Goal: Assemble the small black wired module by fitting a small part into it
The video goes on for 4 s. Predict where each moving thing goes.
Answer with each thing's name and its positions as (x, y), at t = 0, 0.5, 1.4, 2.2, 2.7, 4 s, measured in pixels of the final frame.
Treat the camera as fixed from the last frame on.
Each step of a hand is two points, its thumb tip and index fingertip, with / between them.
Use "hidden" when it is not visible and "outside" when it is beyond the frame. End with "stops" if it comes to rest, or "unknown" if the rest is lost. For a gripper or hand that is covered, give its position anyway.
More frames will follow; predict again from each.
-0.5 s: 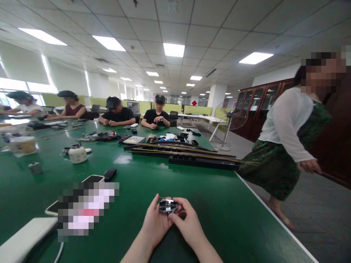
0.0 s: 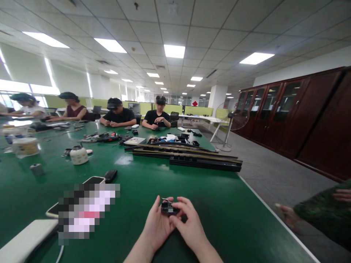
tiny green circuit part: hidden hidden (179, 202) (182, 199) (184, 198) (186, 197)
right hand: (175, 219)/(172, 207) (175, 219)/(171, 210) (179, 207)/(179, 201) (183, 202)/(184, 197) (185, 201)/(186, 196) (188, 200)/(188, 196)

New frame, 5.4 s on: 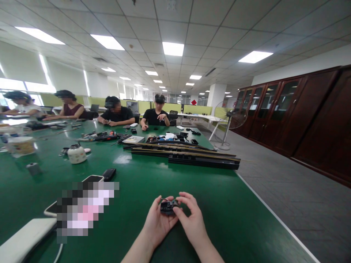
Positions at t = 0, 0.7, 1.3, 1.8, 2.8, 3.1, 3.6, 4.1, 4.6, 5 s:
right hand: (177, 208)/(176, 201) (173, 215)/(170, 209) (173, 216)/(169, 209) (175, 219)/(170, 208) (176, 211)/(176, 196) (175, 211)/(175, 197) (175, 211)/(176, 197) (176, 208)/(176, 197) (176, 208)/(175, 197) (175, 211)/(175, 198)

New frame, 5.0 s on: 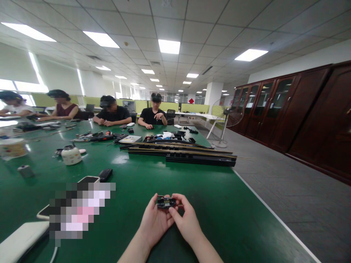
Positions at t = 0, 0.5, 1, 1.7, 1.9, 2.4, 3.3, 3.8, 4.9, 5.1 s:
right hand: (172, 210)/(171, 197) (172, 209)/(171, 197) (172, 210)/(171, 197) (172, 211)/(170, 198) (171, 212)/(170, 199) (171, 212)/(171, 200) (171, 212)/(170, 201) (170, 214)/(167, 203) (173, 209)/(170, 202) (174, 205)/(173, 199)

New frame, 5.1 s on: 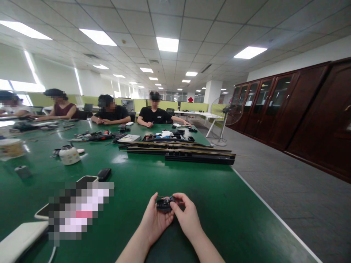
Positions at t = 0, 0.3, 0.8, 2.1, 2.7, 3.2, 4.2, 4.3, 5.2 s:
tiny green circuit part: (172, 198) (173, 197) (177, 193) (180, 192) (179, 192) (179, 191) hidden hidden hidden
right hand: (173, 203)/(172, 197) (173, 200)/(174, 194) (178, 194)/(178, 192) (183, 192)/(183, 191) (182, 192)/(181, 191) (181, 192)/(181, 190) (169, 215)/(164, 208) (169, 214)/(164, 207) (170, 214)/(165, 201)

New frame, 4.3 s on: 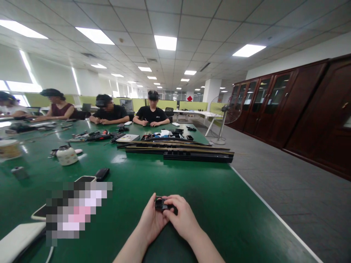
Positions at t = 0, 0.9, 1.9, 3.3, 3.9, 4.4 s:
right hand: (167, 213)/(162, 206) (168, 213)/(163, 199) (168, 212)/(163, 200) (170, 199)/(167, 197) (166, 213)/(163, 205) (167, 208)/(166, 201)

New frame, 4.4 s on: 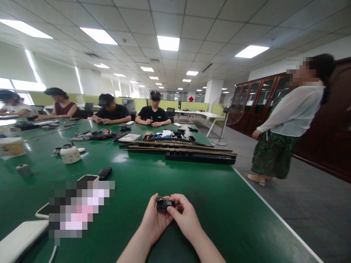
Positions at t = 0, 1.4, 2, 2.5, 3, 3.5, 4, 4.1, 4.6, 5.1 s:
right hand: (170, 209)/(169, 202) (181, 193)/(181, 190) (181, 194)/(180, 190) (181, 193)/(180, 191) (181, 194)/(180, 190) (180, 194)/(180, 191) (167, 214)/(162, 206) (167, 214)/(162, 206) (169, 216)/(163, 207) (172, 213)/(166, 199)

